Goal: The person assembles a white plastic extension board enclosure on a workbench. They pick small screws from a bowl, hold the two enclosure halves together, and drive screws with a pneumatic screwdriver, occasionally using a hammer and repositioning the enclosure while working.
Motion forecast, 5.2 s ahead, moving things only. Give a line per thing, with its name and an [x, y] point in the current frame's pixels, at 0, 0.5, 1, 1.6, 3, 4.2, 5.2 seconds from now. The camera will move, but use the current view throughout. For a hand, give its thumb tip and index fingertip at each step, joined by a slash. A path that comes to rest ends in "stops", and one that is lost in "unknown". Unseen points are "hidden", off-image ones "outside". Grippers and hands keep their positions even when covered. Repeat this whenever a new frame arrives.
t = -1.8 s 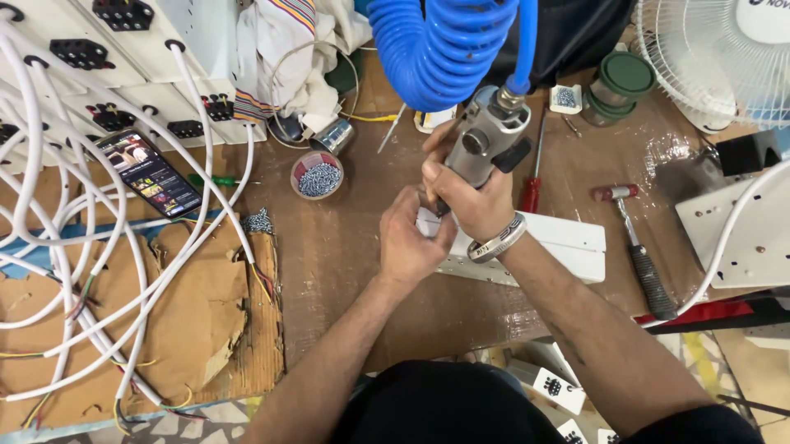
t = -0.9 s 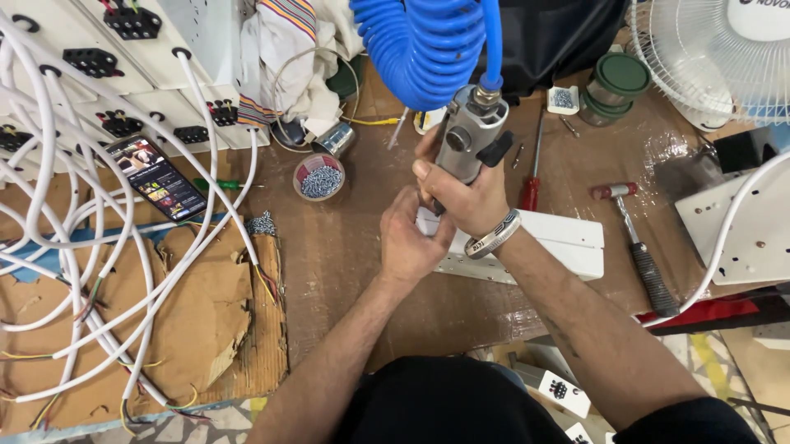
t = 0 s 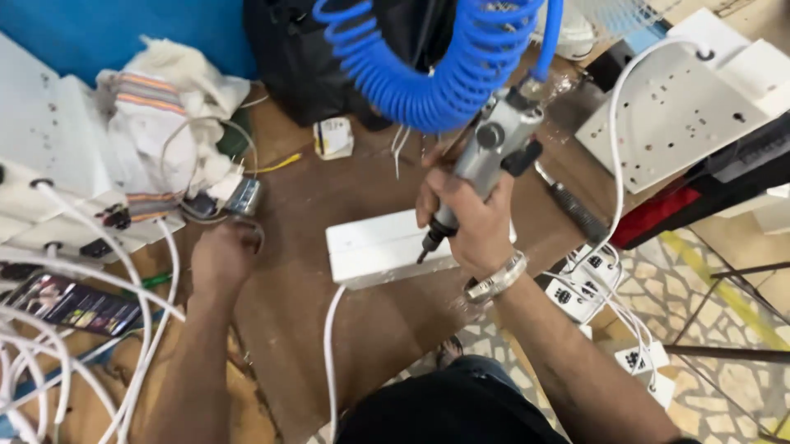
silver pneumatic screwdriver with blue coiled hose: [479, 163] [650, 122] [665, 138] [654, 135] [648, 153] [564, 136] [546, 159]
left hand: [248, 248]/[256, 245] [411, 235]/[404, 221] [494, 267]/[491, 261] [493, 264]/[488, 256] [498, 255]/[490, 226] [494, 229]/[472, 183] [513, 252]/[475, 211]
right hand: [439, 172]/[441, 155] [588, 146]/[574, 130] [630, 148]/[597, 137] [626, 148]/[593, 140] [629, 145]/[601, 143] [515, 157]/[515, 135] [493, 180]/[497, 156]

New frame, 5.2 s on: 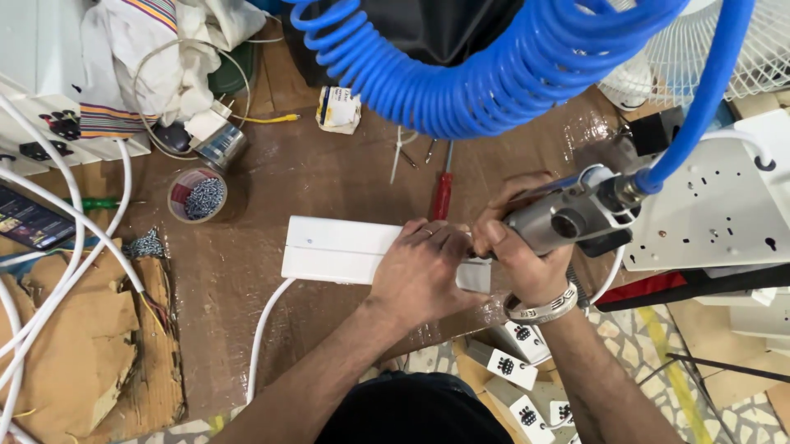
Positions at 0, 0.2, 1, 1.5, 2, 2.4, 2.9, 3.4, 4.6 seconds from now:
silver pneumatic screwdriver with blue coiled hose: [555, 218] [560, 218] [552, 219] [546, 212] [562, 191] [565, 185] [508, 214] [501, 210] [502, 227]
white enclosure with cable: [380, 253] [380, 251] [378, 251] [381, 251] [381, 251] [388, 252] [392, 295] [390, 299] [386, 274]
red-handled screwdriver: [444, 183] [444, 183] [444, 183] [444, 183] [444, 183] [444, 183] [444, 183] [444, 183] [676, 229]
left hand: [488, 299]/[463, 243] [486, 300]/[463, 241] [495, 299]/[465, 240] [496, 298]/[461, 232] [490, 295]/[468, 243] [492, 303]/[467, 238] [464, 343]/[457, 283] [458, 366]/[455, 309] [454, 317]/[450, 250]
right hand: [490, 223]/[503, 196] [489, 227]/[502, 192] [486, 224]/[503, 191] [483, 223]/[497, 191] [498, 210]/[503, 171] [536, 197]/[551, 196] [493, 229]/[523, 206] [487, 226]/[518, 198] [669, 228]/[693, 223]

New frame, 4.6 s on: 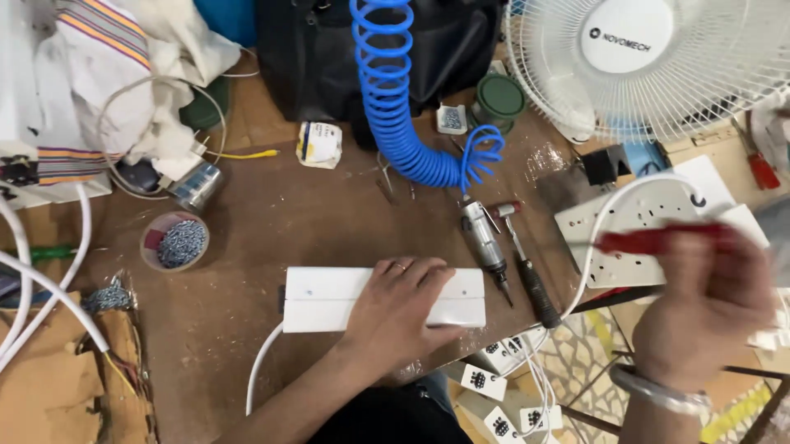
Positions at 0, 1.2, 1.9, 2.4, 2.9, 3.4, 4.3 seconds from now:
red-handled screwdriver: [660, 241] [638, 250] [614, 227] [632, 248] [614, 234] [616, 229] [631, 227]
left hand: [454, 335]/[447, 269] [448, 294]/[457, 283] [448, 285]/[460, 272] [469, 282]/[471, 269] [471, 286]/[472, 272] [465, 283]/[471, 267] [461, 279]/[471, 263]
right hand: [652, 240]/[666, 234] outside/[636, 274] [758, 171]/[605, 232] [789, 229]/[609, 247] [707, 179]/[674, 246] [709, 105]/[634, 206] [747, 109]/[637, 214]

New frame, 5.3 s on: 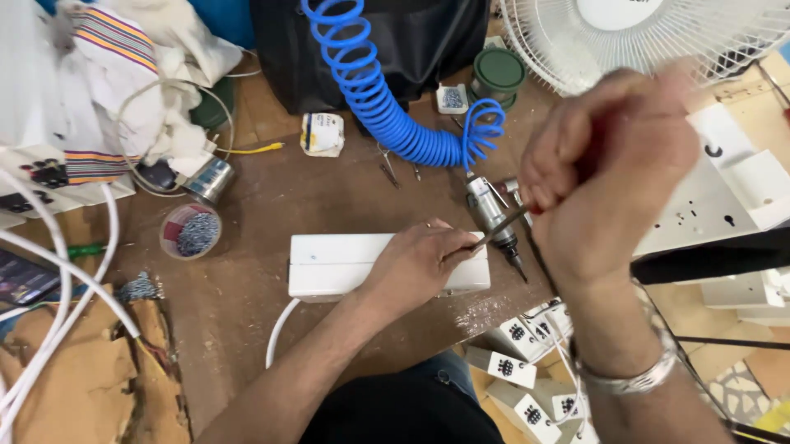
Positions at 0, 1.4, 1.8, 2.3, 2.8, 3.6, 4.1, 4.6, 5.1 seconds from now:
white enclosure with cable: [380, 263] [421, 335] [409, 319] [390, 303] [396, 298] [391, 298] [386, 278] [619, 286] outside
left hand: [466, 253]/[473, 238] [296, 368]/[312, 371] [339, 373]/[277, 320] [297, 342]/[275, 292] [237, 323]/[279, 309] [227, 323]/[274, 316] [293, 365]/[272, 366] [548, 421]/[560, 382] outside
right hand: [740, 90]/[597, 175] [484, 267]/[468, 288] [472, 296]/[449, 246] [520, 238]/[467, 239] [529, 234]/[470, 240] [526, 236]/[465, 241] [495, 302]/[484, 308] [604, 324]/[557, 309] [698, 423]/[654, 418]

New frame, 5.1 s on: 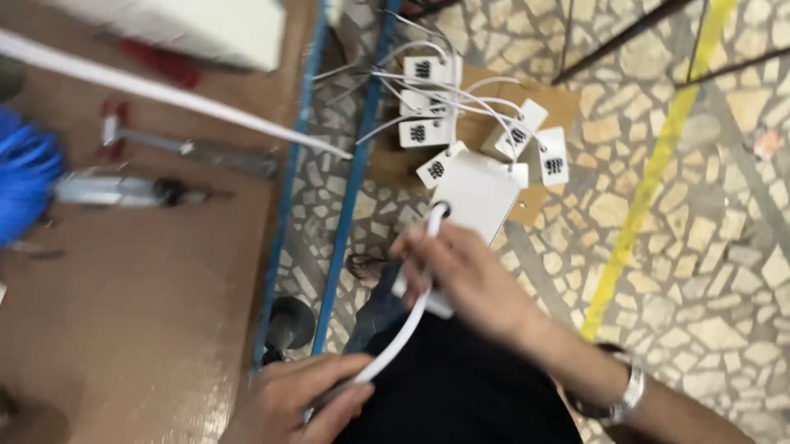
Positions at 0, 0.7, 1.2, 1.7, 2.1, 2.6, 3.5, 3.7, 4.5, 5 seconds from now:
white enclosure with cable: [469, 210] [545, 94] [522, 94] [492, 116] [474, 126] hidden hidden hidden hidden hidden
left hand: [363, 392]/[372, 363] [515, 281]/[514, 260] [476, 269]/[481, 251] [438, 297]/[441, 285] [434, 296]/[427, 282] [316, 380]/[308, 361] unknown
right hand: [418, 233]/[400, 258] [569, 72]/[562, 79] [537, 85]/[526, 96] [498, 156]/[488, 162] [474, 145]/[474, 151] [393, 242]/[395, 228] outside outside unknown

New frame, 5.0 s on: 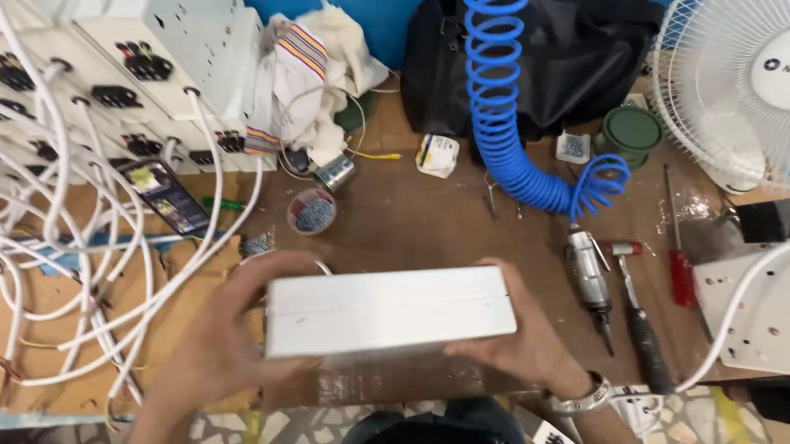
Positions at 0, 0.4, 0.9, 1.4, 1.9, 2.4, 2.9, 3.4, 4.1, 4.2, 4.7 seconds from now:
silver pneumatic screwdriver with blue coiled hose: [590, 281] [590, 281] [590, 281] [590, 281] [590, 281] [590, 281] [590, 281] [590, 281] [590, 281] [590, 281] [590, 265]
white enclosure with cable: [389, 311] [424, 308] [418, 312] [413, 305] [426, 304] [424, 309] [443, 303] [417, 300] [424, 301] [426, 301] [431, 314]
red-headed hammer with black grip: [637, 314] [637, 314] [637, 314] [632, 284] [548, 378] [545, 377] [536, 354] [407, 375] [548, 309] [549, 300] [551, 325]
left hand: [314, 362]/[311, 261] [372, 344]/[342, 273] [309, 313]/[331, 309] [314, 306]/[335, 297] [397, 310]/[356, 274] [478, 323]/[463, 265] [428, 348]/[413, 279] [327, 359]/[306, 295] [347, 347]/[327, 278] [345, 352]/[325, 283] [293, 220]/[294, 214]
right hand: [450, 355]/[473, 264] [487, 317]/[491, 270] [546, 263]/[498, 266] [620, 301]/[620, 309] [514, 371]/[514, 403] [517, 369]/[513, 393] [501, 361]/[509, 384] [398, 398]/[412, 397] [539, 317]/[548, 309] [551, 292]/[567, 282] [581, 256]/[579, 251]

